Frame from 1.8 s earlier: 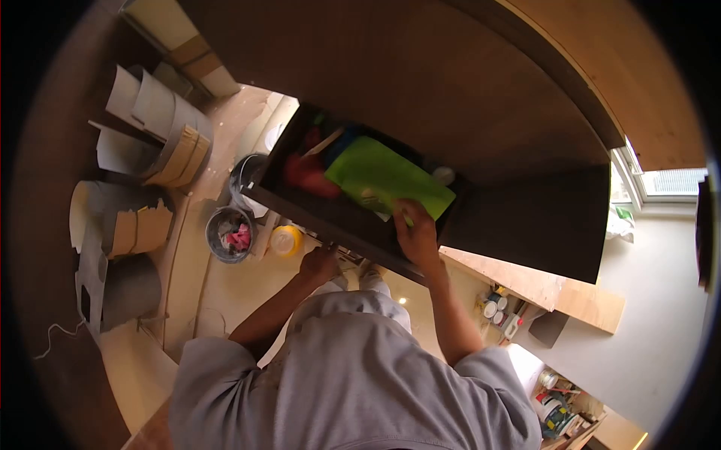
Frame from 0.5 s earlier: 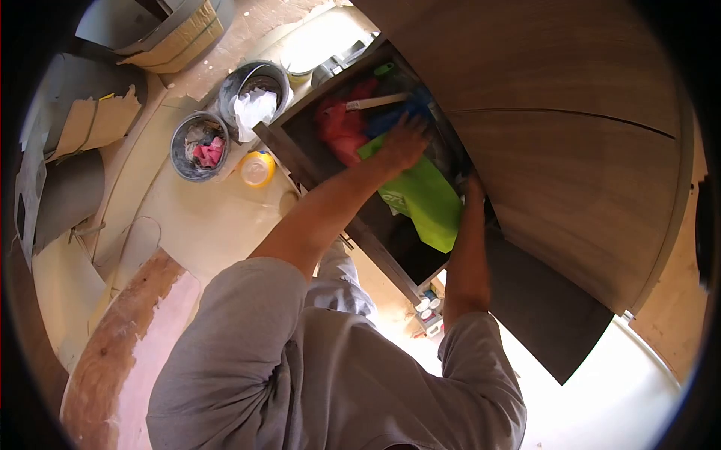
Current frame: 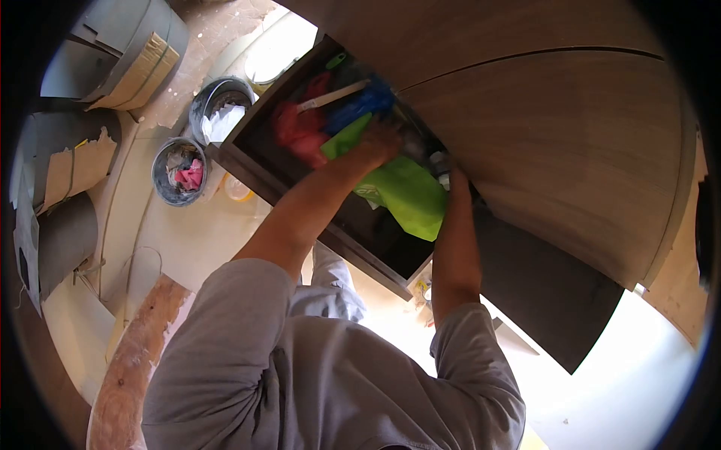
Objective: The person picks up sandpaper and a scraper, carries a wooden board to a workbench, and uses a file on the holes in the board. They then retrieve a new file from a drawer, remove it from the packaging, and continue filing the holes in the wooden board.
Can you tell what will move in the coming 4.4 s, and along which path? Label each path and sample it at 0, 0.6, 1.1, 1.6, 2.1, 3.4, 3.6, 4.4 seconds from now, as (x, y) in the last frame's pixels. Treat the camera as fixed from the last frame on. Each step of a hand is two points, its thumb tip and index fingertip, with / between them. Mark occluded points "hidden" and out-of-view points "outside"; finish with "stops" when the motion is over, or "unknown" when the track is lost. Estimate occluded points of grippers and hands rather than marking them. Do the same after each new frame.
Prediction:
dark wooden drawer: (344, 169) (344, 169) (344, 169) (344, 169) (344, 169) (370, 188) (368, 170) (416, 156)
metal file with black and yellow handle: hidden hidden hidden (419, 128) (410, 174) (434, 365) (436, 370) (415, 382)
yellow file packaging: hidden hidden hidden (402, 110) (407, 153) (442, 351) (445, 353) (430, 363)
left hand: (395, 145)/(400, 134) (393, 144)/(400, 132) (395, 113)/(403, 110) (400, 136)/(391, 124) (418, 144)/(422, 143) (371, 283)/(357, 265) (363, 260)/(351, 239) (452, 147)/(455, 152)
right hand: (446, 133)/(456, 126) (428, 130)/(434, 121) (431, 146)/(438, 140) (431, 154)/(433, 146) (413, 247)/(443, 214) (435, 389)/(424, 377) (434, 394)/(425, 388) (399, 413)/(393, 406)

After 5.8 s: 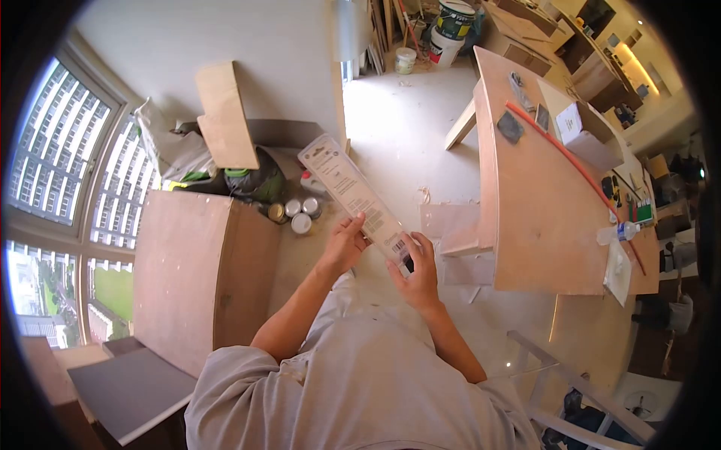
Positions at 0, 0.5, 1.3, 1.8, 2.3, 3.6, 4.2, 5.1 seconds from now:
metal file with black and yellow handle: (374, 223) (416, 112) (440, 30) (446, 8) (468, 4) (503, 11) (539, 44) (581, 58)
yellow file packaging: (351, 197) (416, 83) (437, 18) (446, 0) outside (517, 6) (530, 28) (554, 46)
left hand: (360, 214)/(374, 211) (411, 86)/(421, 94) (440, 23)/(438, 29) (446, 13)/(445, 11) (466, 5)/(466, 4) (517, 6)/(520, 12) (527, 29)/(528, 34) (555, 47)/(555, 49)
right hand: (395, 260)/(404, 234) (430, 122)/(426, 125) (445, 42)/(449, 35) (446, 15)/(454, 11) (467, 7)/(472, 9) (495, 6)/(492, 8) (527, 38)/(525, 40) (582, 58)/(576, 56)

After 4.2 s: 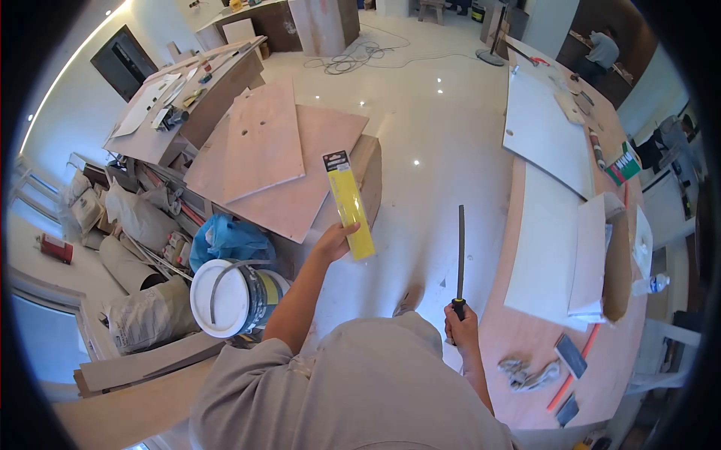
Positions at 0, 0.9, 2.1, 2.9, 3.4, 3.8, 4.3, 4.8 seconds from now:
metal file with black and yellow handle: (461, 268) (446, 91) (356, 39) (270, 75) (276, 80) (282, 68) (279, 64) (275, 63)
yellow file packaging: (349, 205) (348, 109) (324, 180) (328, 153) stops
plywood board with round holes: (259, 141) (259, 141) (259, 141) (259, 141) (270, 129) (284, 126) (278, 108) (281, 115)
left hand: (359, 224)/(365, 220) (352, 110)/(354, 110) (323, 177)/(335, 189) (308, 108)/(309, 111) (291, 94)/(292, 97) (318, 91)/(323, 99) (291, 71)/(280, 78) (289, 79)/(279, 83)
right hand: (447, 306)/(447, 312) (463, 99)/(445, 107) (369, 41)/(369, 42) (273, 79)/(271, 80) (280, 80)/(278, 82) (291, 64)/(287, 65) (284, 52)/(280, 59) (277, 51)/(274, 58)

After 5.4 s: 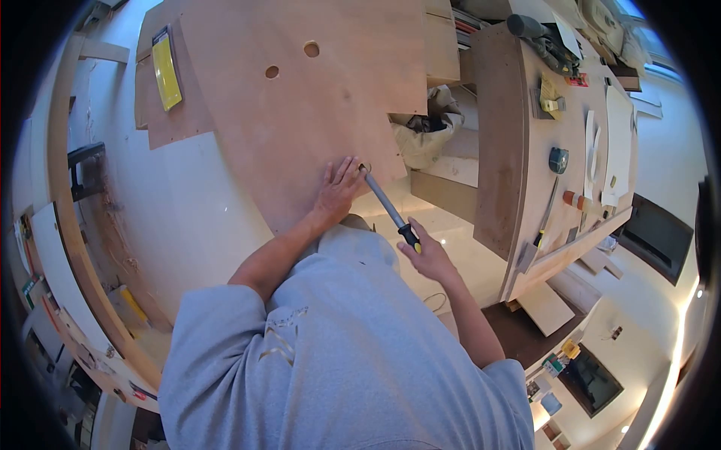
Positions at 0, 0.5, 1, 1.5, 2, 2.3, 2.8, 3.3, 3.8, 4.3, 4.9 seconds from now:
metal file with black and yellow handle: (389, 207) (386, 205) (381, 185) (376, 180) (374, 178) (374, 179) (365, 181) (372, 192) (379, 191) (374, 176) (351, 218)
plywood board with round holes: (302, 96) (302, 96) (302, 96) (302, 96) (302, 96) (302, 96) (302, 96) (302, 96) (302, 96) (302, 96) (283, 108)
left hand: (348, 193)/(363, 170) (346, 190)/(363, 168) (346, 194)/(358, 168) (346, 190)/(357, 164) (348, 189)/(354, 161) (347, 189)/(354, 160) (348, 189)/(355, 162) (346, 190)/(354, 163) (348, 189)/(354, 160) (346, 222)/(347, 221) (296, 208)/(303, 201)
right hand: (406, 241)/(413, 222) (410, 242)/(409, 218) (396, 219)/(393, 200) (393, 209)/(390, 188) (394, 205)/(391, 186) (392, 210)/(388, 191) (370, 199)/(370, 191) (386, 217)/(385, 201) (396, 215)/(391, 197) (399, 193)/(398, 181) (390, 235)/(380, 212)

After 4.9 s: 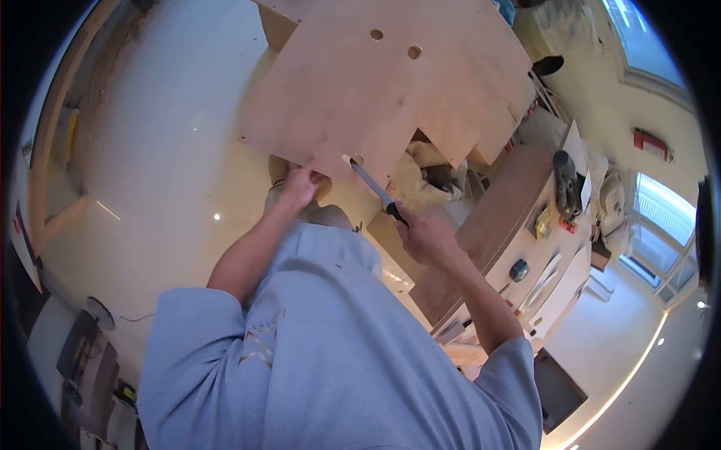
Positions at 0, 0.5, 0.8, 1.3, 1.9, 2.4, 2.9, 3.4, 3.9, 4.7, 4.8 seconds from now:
metal file with black and yellow handle: (375, 188) (380, 180) (370, 165) (366, 166) (381, 156) (378, 168) (361, 178) (360, 163) (347, 180) (354, 165) (360, 169)
left hand: (311, 150)/(317, 152) (326, 158)/(326, 159) (324, 155)/(328, 159) (325, 156)/(329, 160) stops
right hand: (402, 224)/(401, 201) (401, 191)/(390, 171) (407, 174)/(385, 159) (401, 172)/(380, 160) (419, 158)/(397, 149) (417, 184)/(401, 167) (376, 190)/(377, 190) (370, 147)/(359, 158) (353, 177)/(353, 188) (373, 149)/(367, 161) (390, 155)/(384, 169)

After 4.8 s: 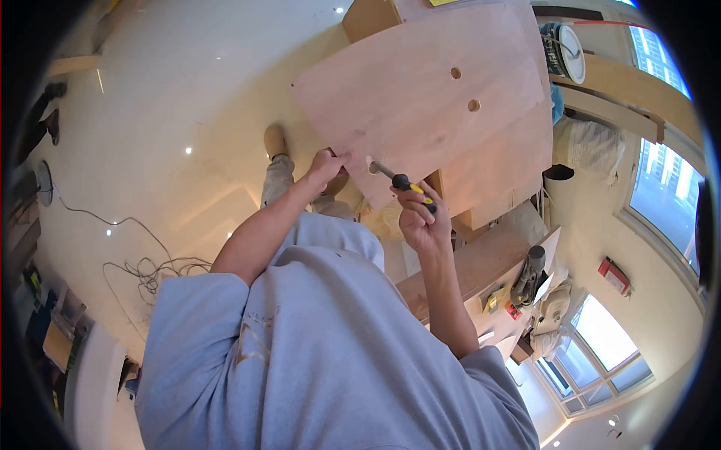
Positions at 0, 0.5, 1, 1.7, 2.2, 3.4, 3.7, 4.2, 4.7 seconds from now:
metal file with black and yellow handle: (394, 178) (380, 186) (391, 169) (388, 181) (378, 188) (399, 177) (394, 183) (387, 185) (378, 182)
right hand: (426, 180)/(417, 190) (387, 210)/(386, 194) (423, 182)/(401, 163) (403, 188)/(402, 198) (385, 218)/(390, 200) (429, 196)/(430, 191) (419, 206)/(422, 206) (400, 188)/(390, 197) (379, 203)/(386, 205)

